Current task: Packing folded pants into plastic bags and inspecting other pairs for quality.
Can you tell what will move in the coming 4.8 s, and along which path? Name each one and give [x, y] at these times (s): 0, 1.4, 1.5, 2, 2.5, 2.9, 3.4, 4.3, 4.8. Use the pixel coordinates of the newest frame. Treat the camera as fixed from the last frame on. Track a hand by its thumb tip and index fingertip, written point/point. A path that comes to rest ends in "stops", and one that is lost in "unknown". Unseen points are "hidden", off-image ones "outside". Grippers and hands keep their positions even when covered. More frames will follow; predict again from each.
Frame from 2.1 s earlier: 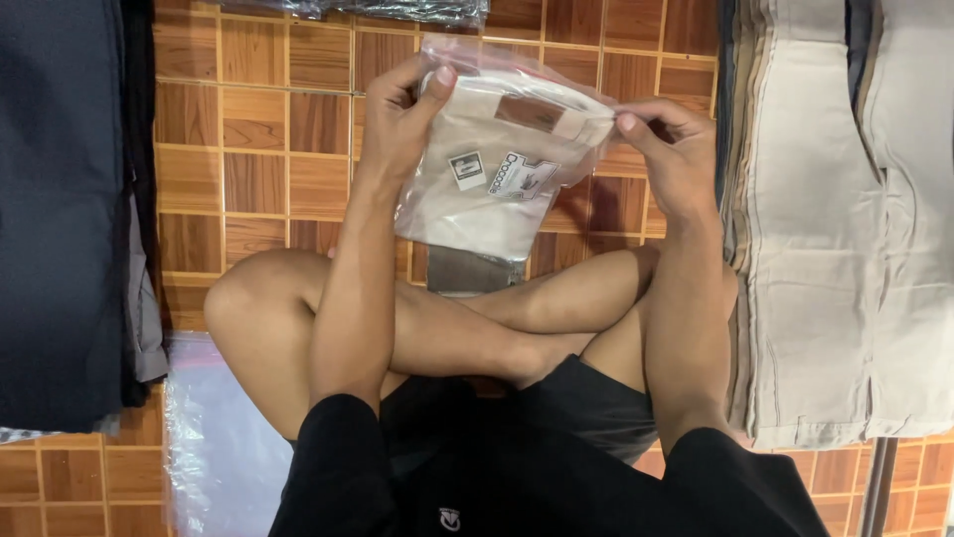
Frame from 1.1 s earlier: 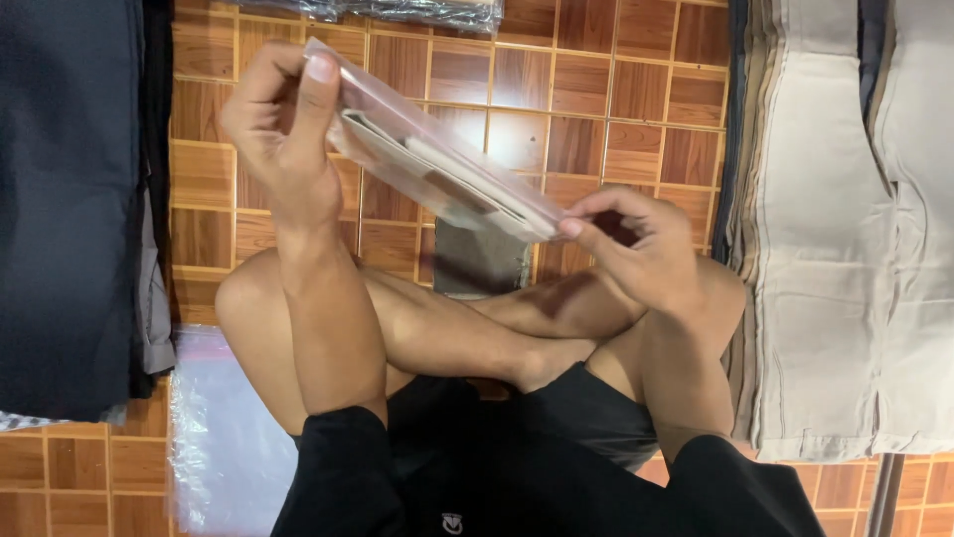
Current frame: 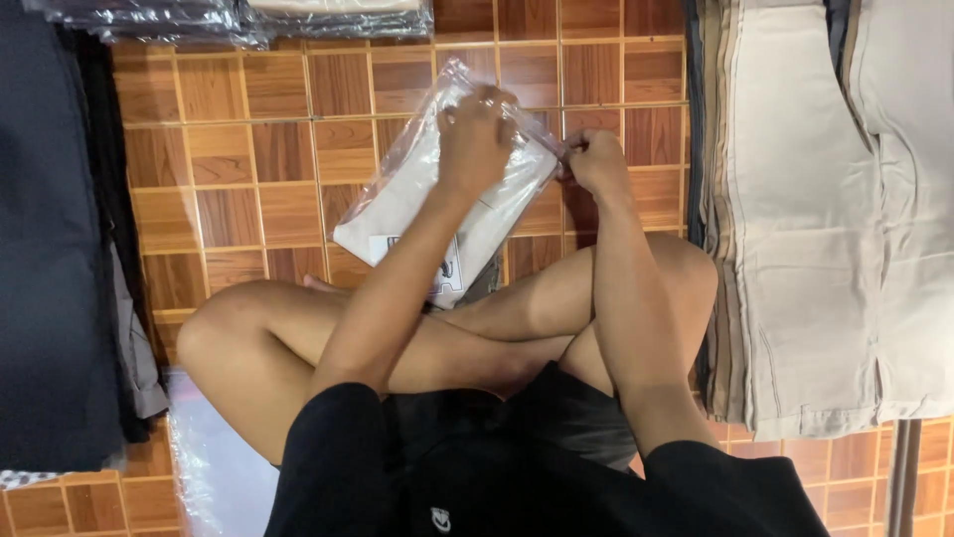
left hand: [505, 126]/[513, 105] [556, 161]/[555, 121] [554, 164]/[548, 126] [552, 162]/[549, 123] [553, 159]/[554, 125] [510, 124]/[512, 105] [500, 115]/[485, 87] [487, 137]/[516, 104] [518, 136]/[518, 106]
right hand: [570, 153]/[563, 154] [577, 143]/[591, 134] [577, 140]/[589, 135] [575, 139]/[586, 135] [579, 144]/[570, 130] [556, 138]/[558, 135] [550, 148]/[557, 133] [535, 146]/[544, 117] [529, 150]/[541, 119]

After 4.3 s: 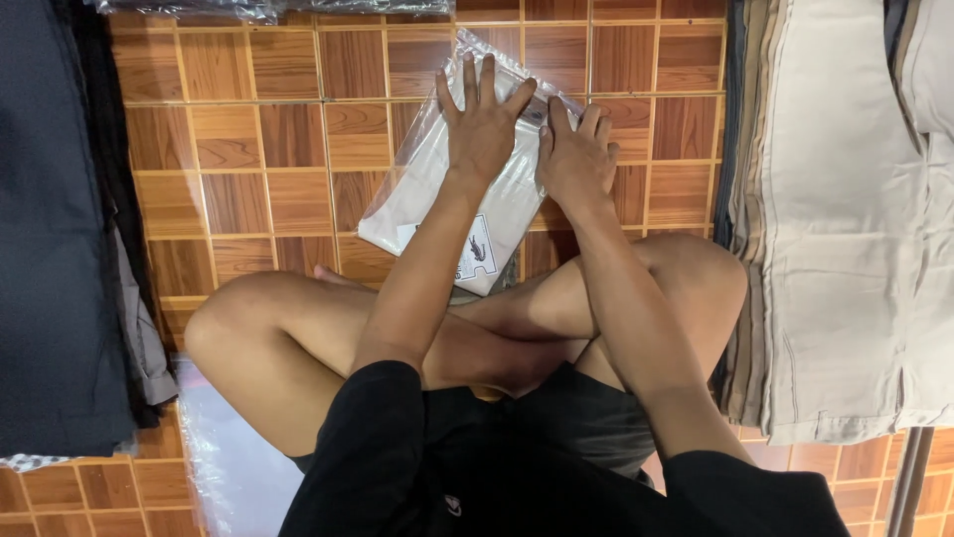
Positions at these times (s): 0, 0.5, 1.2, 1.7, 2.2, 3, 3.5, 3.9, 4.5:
left hand: [495, 118]/[529, 82] [529, 119]/[530, 86] [533, 108]/[531, 88] [527, 121]/[535, 90] [526, 118]/[526, 81] [510, 97]/[490, 61] [513, 99]/[483, 57] [514, 98]/[479, 58] [511, 87]/[467, 47]

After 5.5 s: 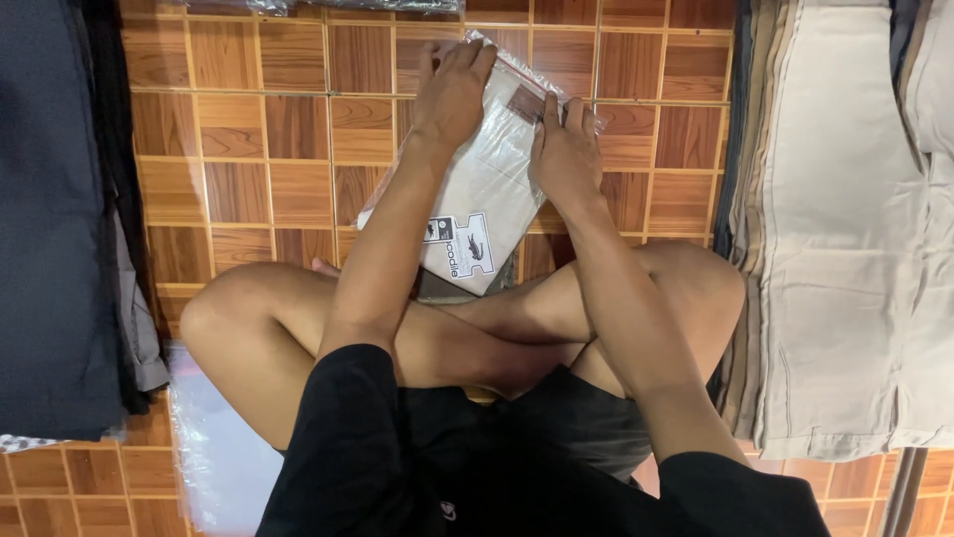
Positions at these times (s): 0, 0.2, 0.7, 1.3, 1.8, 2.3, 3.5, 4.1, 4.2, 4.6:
left hand: [466, 86]/[487, 48] [475, 86]/[486, 53] [476, 96]/[500, 62] [468, 98]/[502, 60] [468, 100]/[502, 58] [480, 99]/[510, 65] [497, 106]/[529, 75] [497, 72]/[487, 47] [492, 64]/[489, 46] [460, 68]/[460, 30]
right hand: [540, 128]/[554, 95] [542, 129]/[555, 96] [541, 127]/[554, 96] [540, 127]/[553, 96] [541, 127]/[554, 94] [541, 130]/[552, 98] [539, 122]/[553, 94] [541, 122]/[553, 92] [541, 122]/[553, 90] [571, 98]/[565, 92]

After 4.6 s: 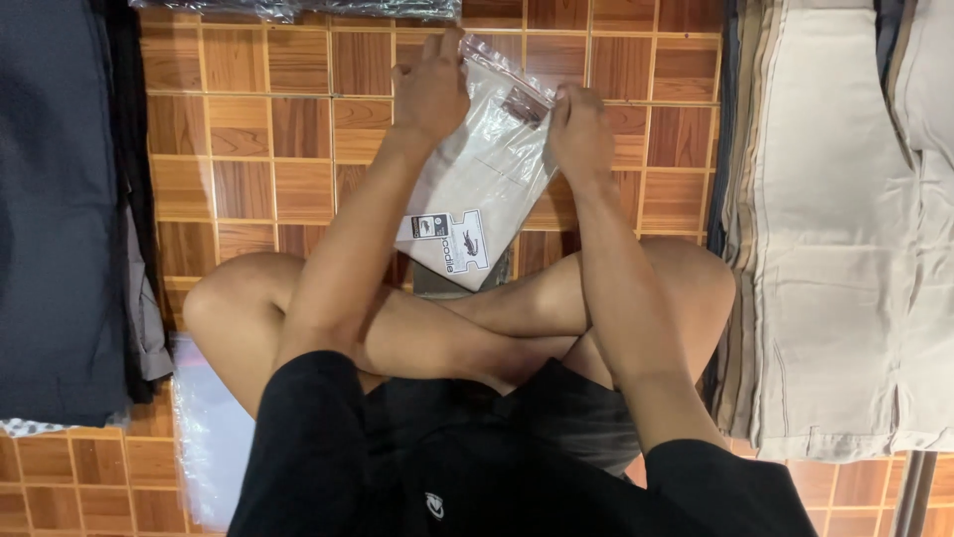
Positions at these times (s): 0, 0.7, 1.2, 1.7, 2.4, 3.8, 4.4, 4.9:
folded cream pants in clear plastic bag: [473, 170] [486, 171] outside outside outside outside stops
cream pants with brown leather patch: [862, 227] [862, 227] [862, 227] [862, 227] [862, 227] [862, 227] outside [899, 442]
left hand: [456, 74]/[455, 38] [419, 176]/[407, 184] [393, 26]/[402, 17] outside outside [820, 438]/[892, 441] [924, 451]/[936, 447] [794, 519]/outside
right hand: [563, 99]/[557, 94] [543, 130]/[558, 127] unknown

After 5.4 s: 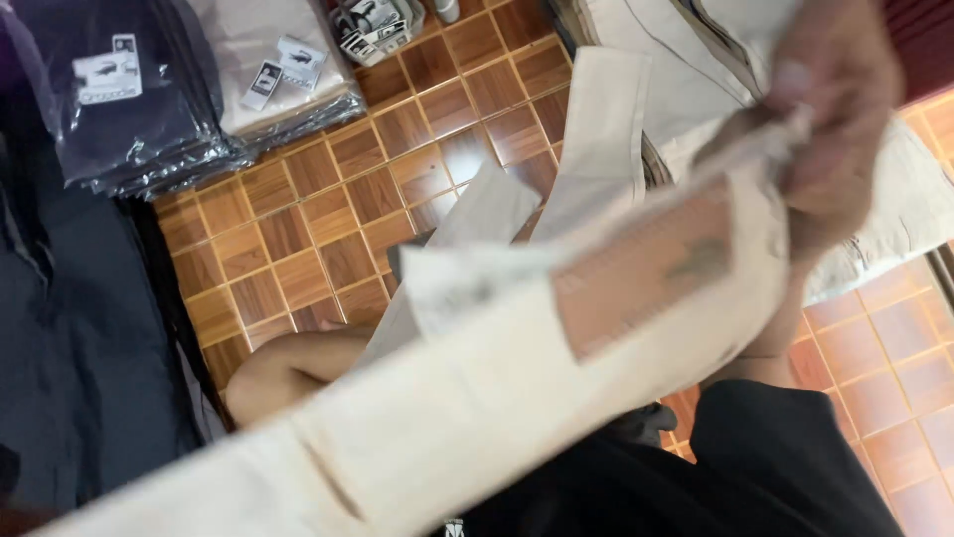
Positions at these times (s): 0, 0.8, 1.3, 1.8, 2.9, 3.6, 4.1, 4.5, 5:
cream pants with brown leather patch: [492, 358] [485, 281] [472, 268] [475, 269] [471, 299] [474, 308] stops
right hand: [792, 84]/[796, 91] [521, 158]/[525, 154] [571, 108]/[570, 115] [569, 104]/[573, 113] [443, 213]/[461, 213] [418, 231]/[418, 213] [437, 276]/[445, 245] [449, 201]/[469, 214] [432, 242]/[417, 192]

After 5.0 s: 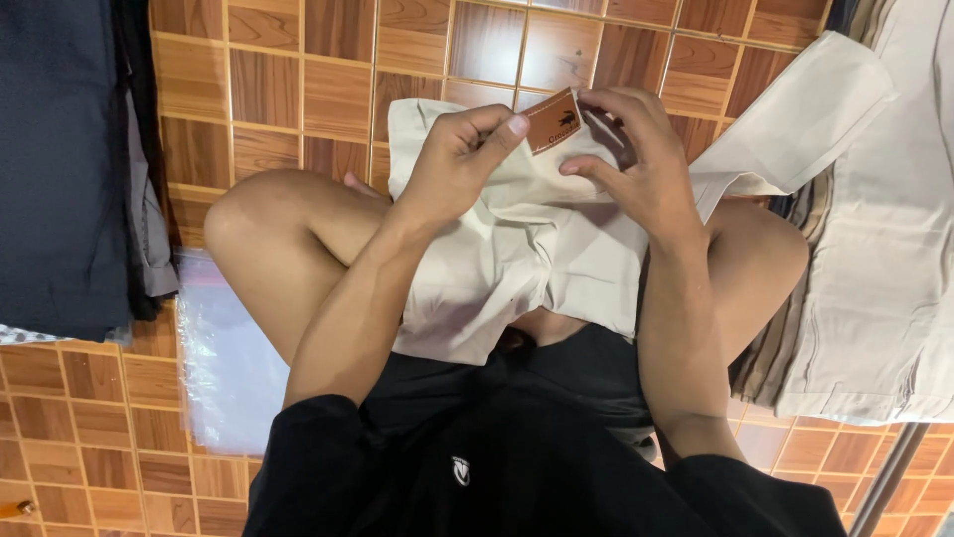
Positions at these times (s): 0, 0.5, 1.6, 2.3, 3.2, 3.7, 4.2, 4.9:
cream pants with brown leather patch: [529, 254] [530, 254] [538, 248] [548, 251] [547, 251] [542, 246] [544, 243] [535, 253]
left hand: [520, 124]/[520, 156] [538, 166]/[540, 177] [560, 192]/[552, 171] [520, 178]/[531, 183] [484, 137]/[494, 127] [485, 135]/[495, 124] [474, 117]/[440, 175] [531, 222]/[503, 224]
right hand: [557, 173]/[585, 98] [555, 173]/[571, 137] [582, 129]/[585, 182] [664, 149]/[643, 131] [636, 169]/[627, 124] [636, 156]/[625, 106] [677, 120]/[679, 157] [624, 125]/[645, 199]

